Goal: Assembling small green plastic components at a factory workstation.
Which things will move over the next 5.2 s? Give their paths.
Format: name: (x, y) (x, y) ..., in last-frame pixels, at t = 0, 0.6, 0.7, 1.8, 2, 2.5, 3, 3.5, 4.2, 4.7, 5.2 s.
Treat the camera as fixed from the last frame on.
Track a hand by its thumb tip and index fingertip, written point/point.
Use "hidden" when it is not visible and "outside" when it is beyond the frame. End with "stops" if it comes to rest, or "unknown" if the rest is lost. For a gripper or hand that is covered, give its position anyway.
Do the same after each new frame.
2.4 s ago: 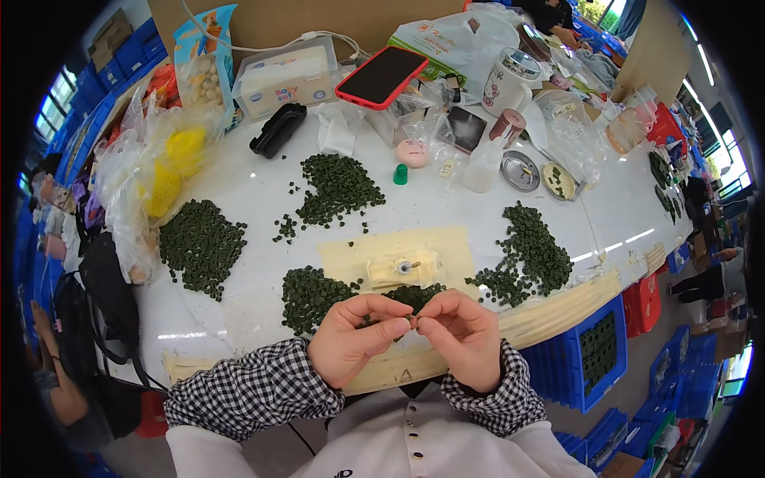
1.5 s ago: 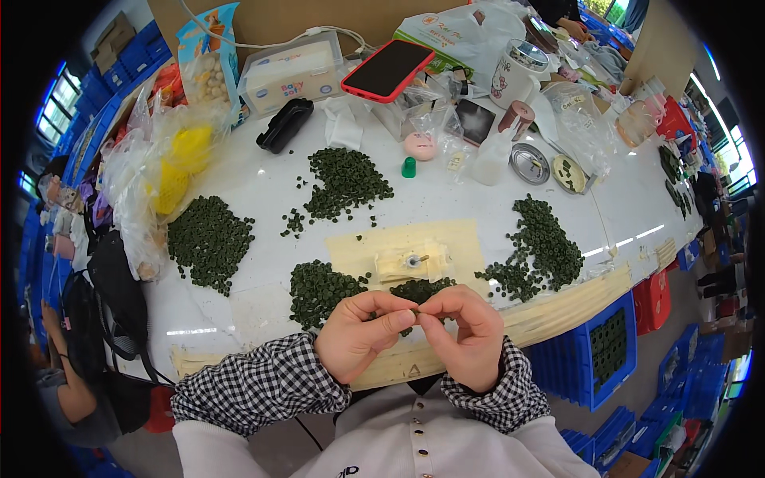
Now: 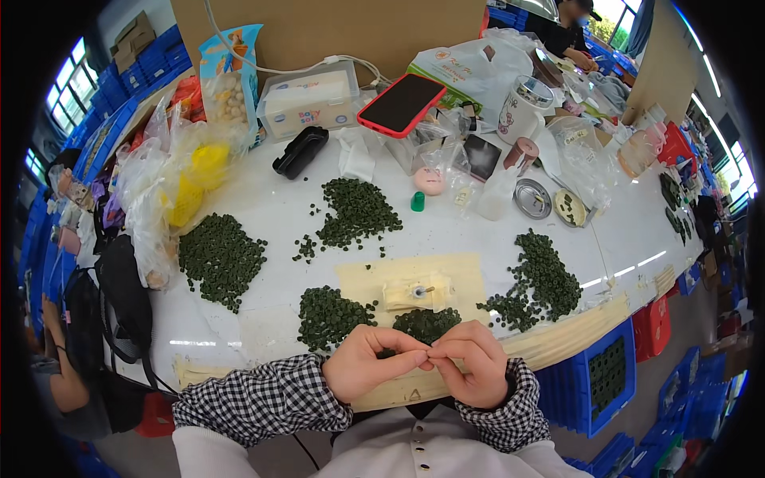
small green plastic cap: (428, 354) (428, 353) (430, 354) (424, 352) (425, 348) (423, 346) (375, 334) hidden hidden hidden hidden
handful of green plastic caps: (385, 354) (382, 354) (382, 356) (380, 354) (379, 353) (382, 352) (366, 369) (350, 386) hidden hidden hidden
left hand: (420, 357)/(432, 357) (420, 360)/(425, 358) (420, 361)/(424, 359) (414, 358)/(421, 356) (414, 355)/(420, 352) (419, 350)/(425, 348) (365, 332)/(370, 342) (364, 357)/(384, 346) (411, 349)/(432, 344) (400, 347)/(415, 329) (399, 345)/(411, 337)
right hand: (434, 356)/(437, 349) (437, 357)/(437, 349) (438, 356)/(438, 348) (432, 355)/(432, 347) (434, 352)/(432, 343) (434, 346)/(435, 341) (441, 348)/(440, 339) (431, 348)/(433, 340) (450, 339)/(446, 326) (433, 345)/(437, 340) (426, 347)/(422, 337)

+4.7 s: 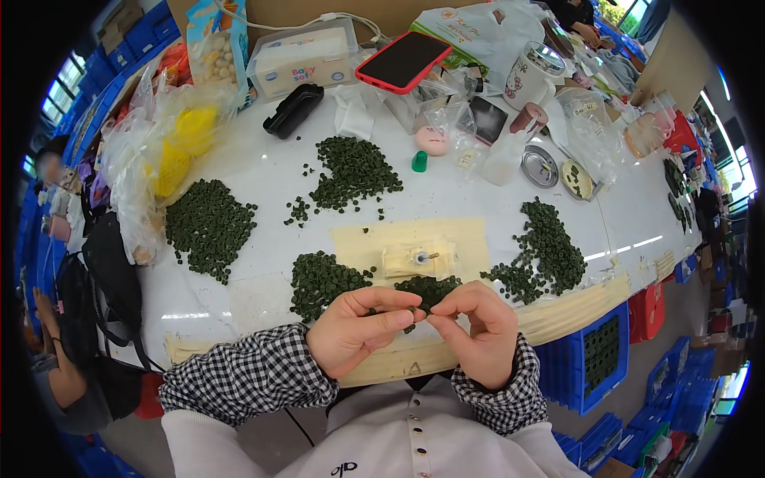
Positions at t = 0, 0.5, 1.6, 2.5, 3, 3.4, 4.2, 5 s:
handful of green plastic caps: hidden hidden (360, 310) (370, 319) (370, 323) (368, 328) hidden (355, 338)
left hand: (401, 318)/(417, 299) (400, 316)/(412, 307) (397, 310)/(406, 300) (409, 330)/(414, 322) (409, 328)/(417, 324) (406, 332)/(413, 328) (311, 292)/(321, 294) (351, 305)/(371, 309)
right hand: (436, 317)/(440, 311) (428, 319)/(424, 308) (421, 328)/(415, 301) (424, 330)/(424, 318) (427, 328)/(431, 320) (425, 332)/(428, 323) (429, 326)/(432, 321) (434, 314)/(440, 309)

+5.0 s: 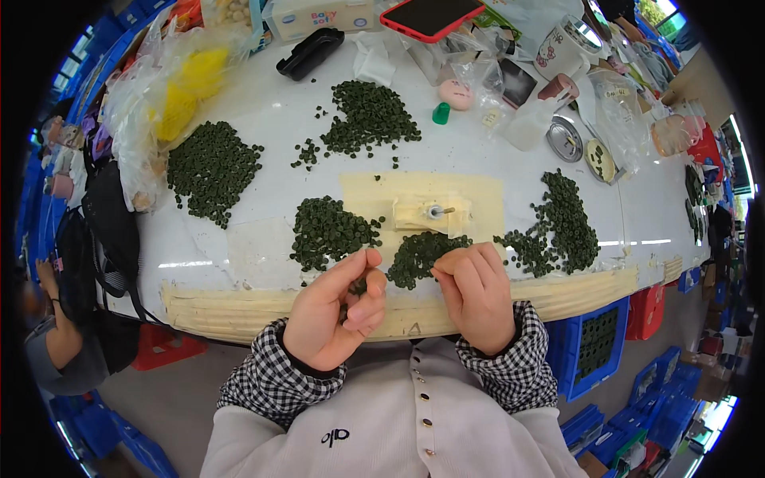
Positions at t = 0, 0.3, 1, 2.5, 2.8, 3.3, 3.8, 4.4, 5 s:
handful of green plastic caps: (355, 290) (359, 307) (361, 339) (348, 332) (392, 302) hidden hidden hidden (406, 268)
left hand: (354, 254)/(375, 260) (356, 269)/(379, 276) (355, 309)/(379, 317) (344, 294)/(369, 290) (393, 277)/(415, 292) (435, 271)/(454, 281) (434, 276)/(450, 273) (431, 271)/(443, 271) (426, 272)/(445, 258)
right hand: (441, 273)/(448, 268) (467, 285)/(474, 276) (419, 337)/(420, 328) (502, 347)/(498, 341) (493, 289)/(495, 280) (470, 279)/(464, 262) (470, 278)/(462, 263) (473, 279)/(465, 264) (467, 274)/(464, 261)

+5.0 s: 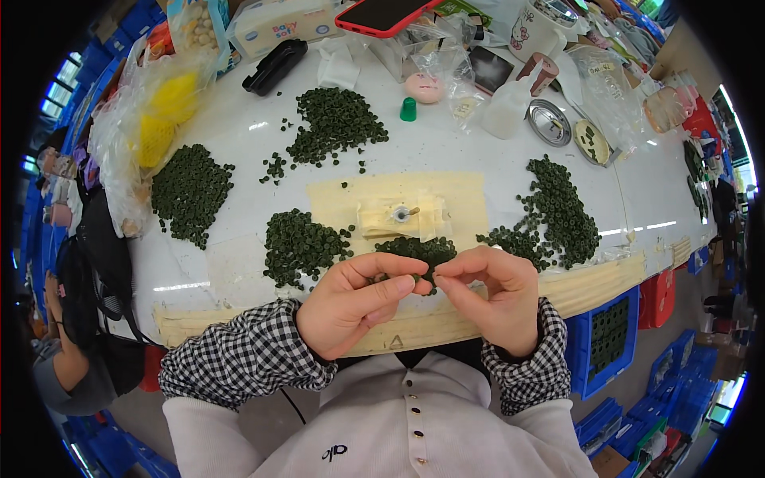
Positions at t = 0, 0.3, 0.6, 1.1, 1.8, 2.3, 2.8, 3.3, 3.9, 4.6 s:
handful of green plastic caps: (378, 280) (377, 281) (373, 279) (370, 281) (367, 279) (371, 287) (371, 292) (373, 293) (367, 286) (294, 277)
left hand: (399, 282)/(420, 266) (403, 287)/(419, 266) (405, 286)/(416, 268) (409, 286)/(414, 270) (405, 285)/(409, 270) (407, 292)/(416, 286) (408, 294)/(415, 290) (410, 297)/(417, 293) (406, 286)/(411, 281) (294, 248)/(311, 253)
right hand: (447, 281)/(441, 268) (443, 286)/(440, 275) (440, 282)/(439, 269) (436, 279)/(432, 268) (435, 283)/(428, 270) (435, 286)/(438, 277) (431, 293)/(441, 284) (431, 298)/(437, 286) (437, 287)/(435, 276) (415, 289)/(418, 281)

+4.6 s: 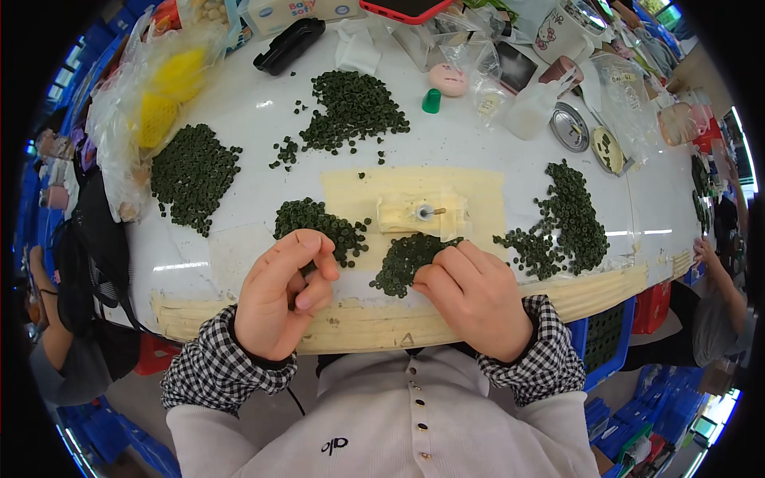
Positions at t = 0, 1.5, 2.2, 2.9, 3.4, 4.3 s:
handful of green plastic caps: (306, 271) hidden (384, 278) stops
left hand: (307, 241)/(326, 246) (412, 280)/(431, 278) (411, 291)/(425, 277) (410, 293)/(426, 278) (412, 288)/(428, 273) (416, 297)/(429, 282)
right hand: (428, 286)/(433, 279) (462, 280)/(457, 273) (454, 285)/(451, 272) (455, 288)/(449, 277) (454, 288)/(448, 277) (448, 289)/(451, 281)

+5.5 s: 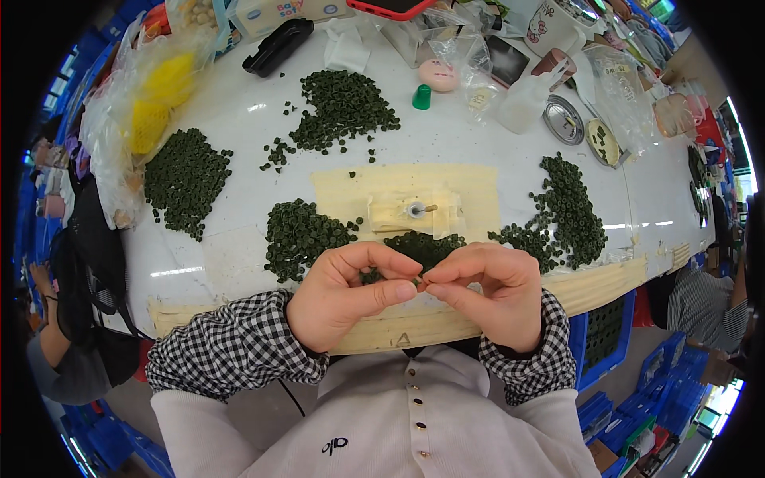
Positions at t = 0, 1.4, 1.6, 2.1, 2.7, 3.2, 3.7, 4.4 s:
handful of green plastic caps: (371, 276) (364, 271) (362, 269) (366, 273) (358, 273) (354, 271) (350, 272) (364, 270)
right hand: (441, 290)/(434, 276) (432, 286)/(432, 273) (431, 282)/(434, 274) (432, 283)/(435, 276) (432, 282)/(431, 271) (440, 282)/(423, 268) (435, 283)/(423, 263) (432, 286)/(428, 276)

